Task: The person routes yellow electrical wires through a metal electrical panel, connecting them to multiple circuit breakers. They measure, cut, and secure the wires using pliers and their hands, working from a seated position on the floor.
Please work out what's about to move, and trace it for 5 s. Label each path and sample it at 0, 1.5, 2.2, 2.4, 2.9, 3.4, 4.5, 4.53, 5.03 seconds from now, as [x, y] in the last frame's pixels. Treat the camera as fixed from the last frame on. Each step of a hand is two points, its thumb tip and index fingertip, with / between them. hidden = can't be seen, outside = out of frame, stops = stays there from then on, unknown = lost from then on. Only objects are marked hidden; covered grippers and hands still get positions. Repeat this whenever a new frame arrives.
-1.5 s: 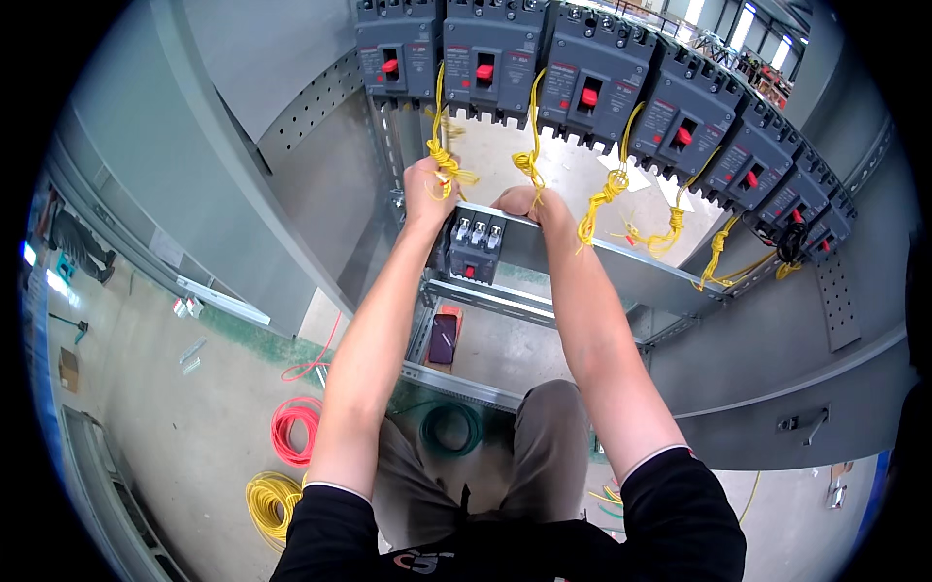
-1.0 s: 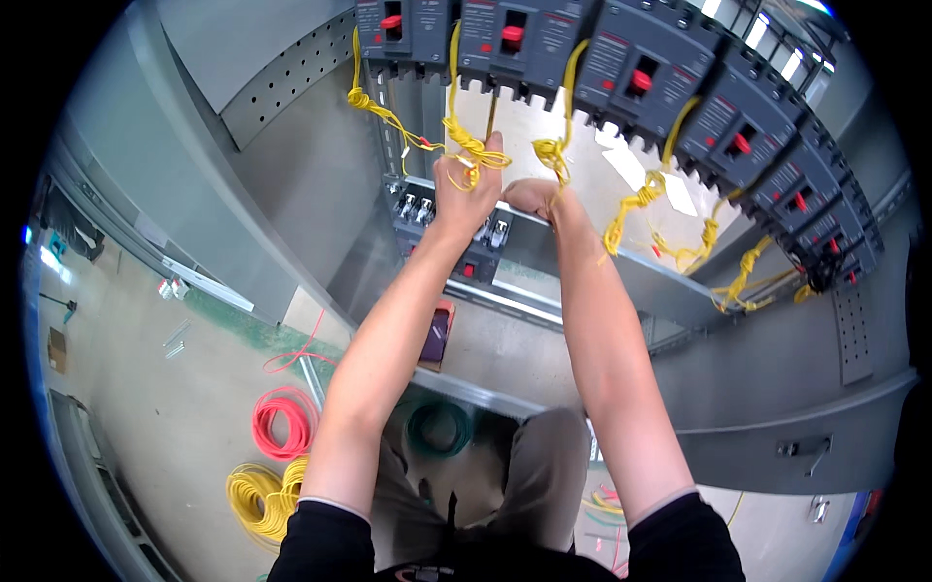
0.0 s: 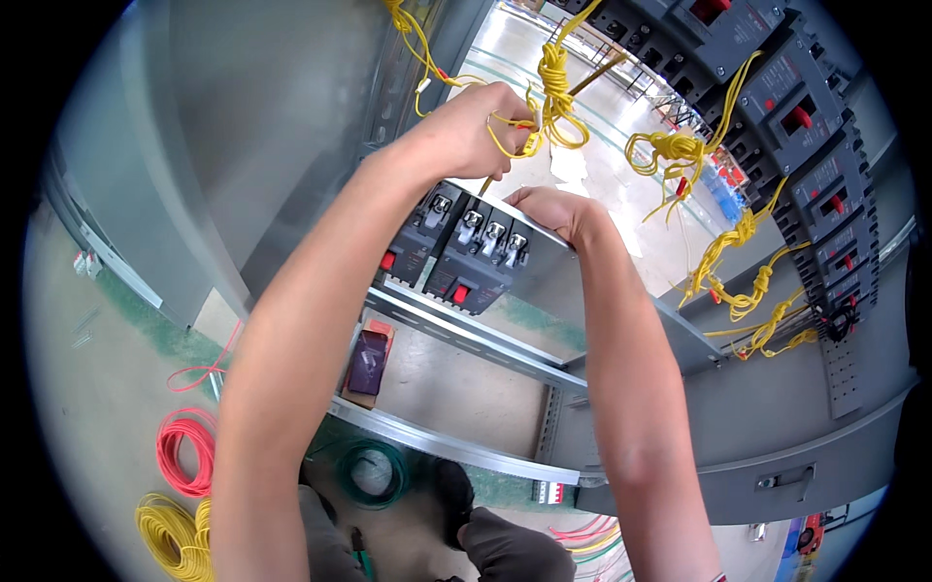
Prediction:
cut length of yellow wire: [502, 157] [542, 129] [510, 394] [479, 533] outside outside outside outside outside
left hand: [535, 136]/[518, 140] [519, 144]/[531, 129] [255, 559]/[280, 525] outside outside outside outside outside outside
right hand: [506, 223]/[489, 223] [500, 217]/[490, 219] [314, 544]/[280, 540] outside outside outside outside outside outside

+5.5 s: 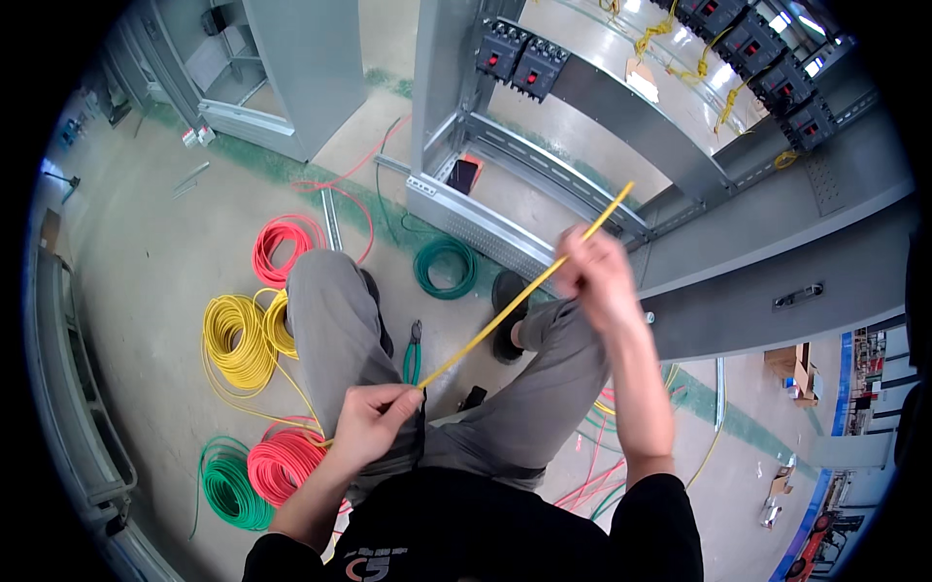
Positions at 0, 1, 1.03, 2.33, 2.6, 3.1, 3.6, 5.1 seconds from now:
cut length of yellow wire: [521, 297] [492, 300] [490, 301] [509, 344] [506, 340] [441, 258] [271, 118] [403, 379]
long yellow wire: [262, 416] [252, 408] [252, 408] [288, 422] [258, 413] [260, 428] [272, 500] [412, 356]
left hand: [417, 394]/[416, 395] [375, 412]/[379, 407] [371, 415]/[376, 411] [332, 435]/[323, 423] [293, 425]/[293, 422] unknown
right hand: [570, 236]/[566, 255] [499, 275]/[486, 302] [504, 268]/[491, 295] [644, 142]/[644, 169] [685, 137]/[680, 167] [575, 82]/[559, 125] outside/[209, 52] [411, 372]/[350, 369]

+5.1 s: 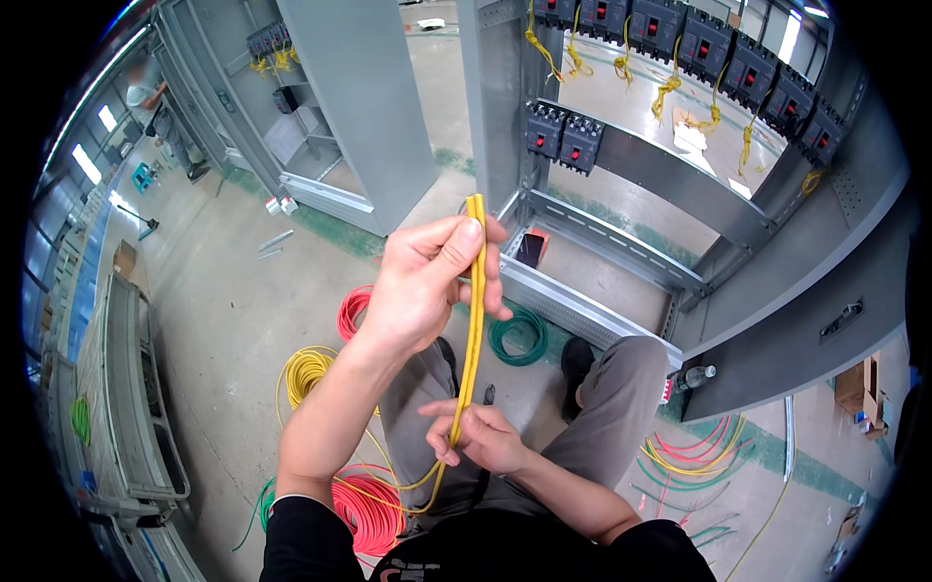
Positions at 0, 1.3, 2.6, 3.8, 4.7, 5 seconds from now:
cut length of yellow wire: [460, 410] [627, 547] [641, 422] [696, 226] [691, 249] [686, 272]
long yellow wire: [469, 393] [626, 553] [426, 296] [577, 103] [564, 115] [565, 115]
left hand: [471, 221]/[502, 236] [430, 515]/[433, 500] [592, 391]/[588, 382] [538, 101]/[538, 101] [527, 108]/[524, 108] [525, 109]/[521, 110]
right hand: [470, 411]/[420, 409] [827, 487]/[825, 498] [613, 398]/[608, 385] [611, 117]/[615, 132] [600, 128]/[602, 139] [597, 129]/[600, 140]

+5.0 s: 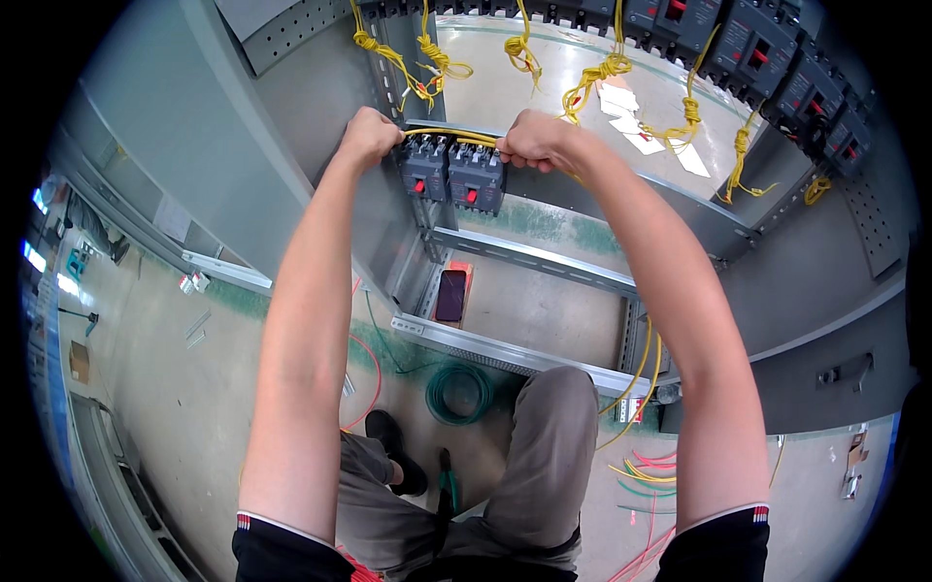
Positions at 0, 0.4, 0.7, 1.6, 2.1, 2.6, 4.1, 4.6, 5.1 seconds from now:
cut length of yellow wire: [648, 332] [634, 377] [637, 368] [623, 480] [584, 497] [488, 415] [443, 383] [440, 395] [485, 379]
long yellow wire: [451, 132] [451, 131] [449, 133] [412, 401] [408, 429] [456, 428] [428, 402] [427, 418] [460, 387]
green-handled pliers: [447, 479] [447, 479] [447, 479] [447, 479] [447, 479] [447, 479] [456, 447] [456, 461] [327, 512]
left hand: [398, 135]/[394, 137] [398, 133]/[400, 134] [395, 136]/[396, 139] [420, 402]/[417, 382] [390, 454]/[371, 454] [470, 498]/[445, 493] [485, 452]/[454, 412] [487, 462]/[484, 435] [356, 491]/[360, 496]
right hand: [499, 146]/[507, 161] [507, 148]/[505, 158] [503, 151]/[506, 161] [433, 396]/[465, 388] [424, 427]/[448, 432] [480, 432]/[488, 425] [453, 402]/[454, 399] [459, 412]/[462, 412] [501, 392]/[511, 393]

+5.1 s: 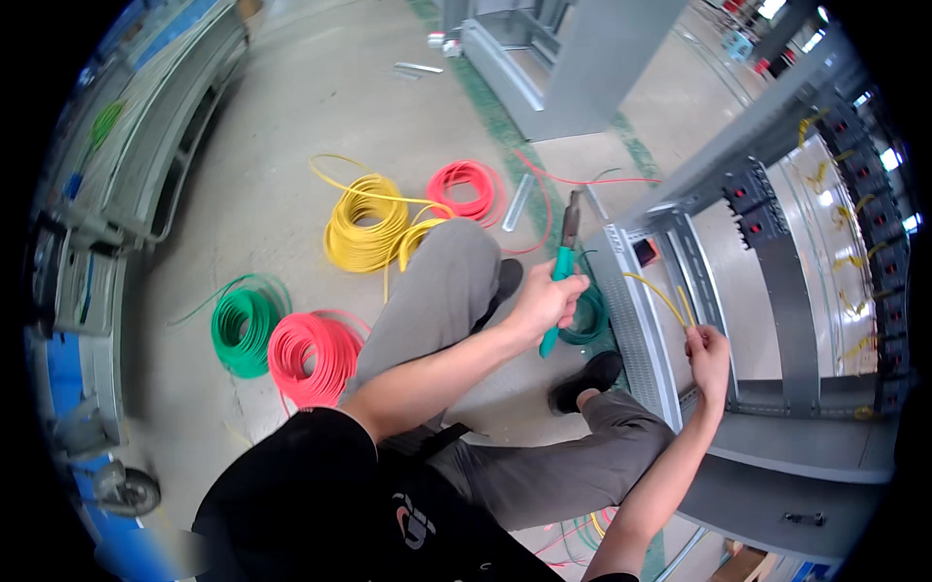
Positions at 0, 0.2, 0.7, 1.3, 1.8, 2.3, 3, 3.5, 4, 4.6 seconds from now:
cut length of yellow wire: [687, 313] [678, 310] [633, 361] [674, 404] [644, 398] [657, 404] [644, 420] [639, 439] [635, 427] [651, 444]
long yellow wire: [667, 301] [655, 298] [615, 334] [667, 370] [640, 364] [656, 366] [649, 384] [645, 405] [647, 403] [660, 411]
green-handled pliers: [562, 265] [461, 251] [326, 346] [337, 367] [340, 364] [341, 360] [335, 344] [333, 349] [335, 352] [328, 354]
left hand: [586, 278]/[577, 284] [499, 261]/[493, 259] [332, 358]/[325, 356] [350, 379]/[334, 368] [353, 376]/[339, 366] [352, 373]/[338, 361] [343, 361]/[327, 342] [344, 371]/[326, 353] [338, 370]/[324, 352] [305, 381]/[338, 392]
right hand: [690, 328]/[687, 336] [679, 322]/[674, 333] [633, 360]/[632, 375] [662, 400]/[653, 407] [631, 399]/[627, 402] [641, 407]/[632, 408] [630, 417]/[619, 421] [627, 433]/[614, 438] [619, 427]/[605, 435] [632, 444]/[613, 454]

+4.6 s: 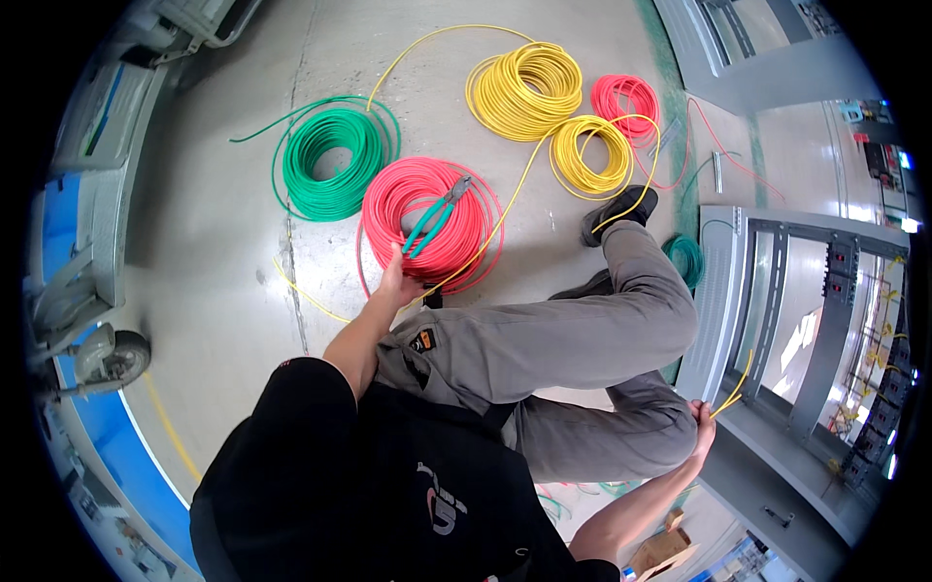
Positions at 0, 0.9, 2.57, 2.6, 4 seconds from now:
cut length of yellow wire: [724, 407] [722, 393] [752, 327] [751, 327] [821, 402]
long yellow wire: [740, 384] [735, 368] [756, 301] [755, 302] [848, 399]
large coil of red wire: [425, 220] [423, 221] [421, 224] [422, 224] [449, 139]
left hand: [393, 240]/[419, 259] [378, 247]/[382, 265] [398, 270]/[414, 276] [399, 270]/[414, 274] [450, 171]/[458, 158]
right hand: [710, 401]/[692, 404] [707, 388]/[692, 396] [740, 324]/[728, 335] [741, 326]/[728, 336] [820, 381]/[807, 365]

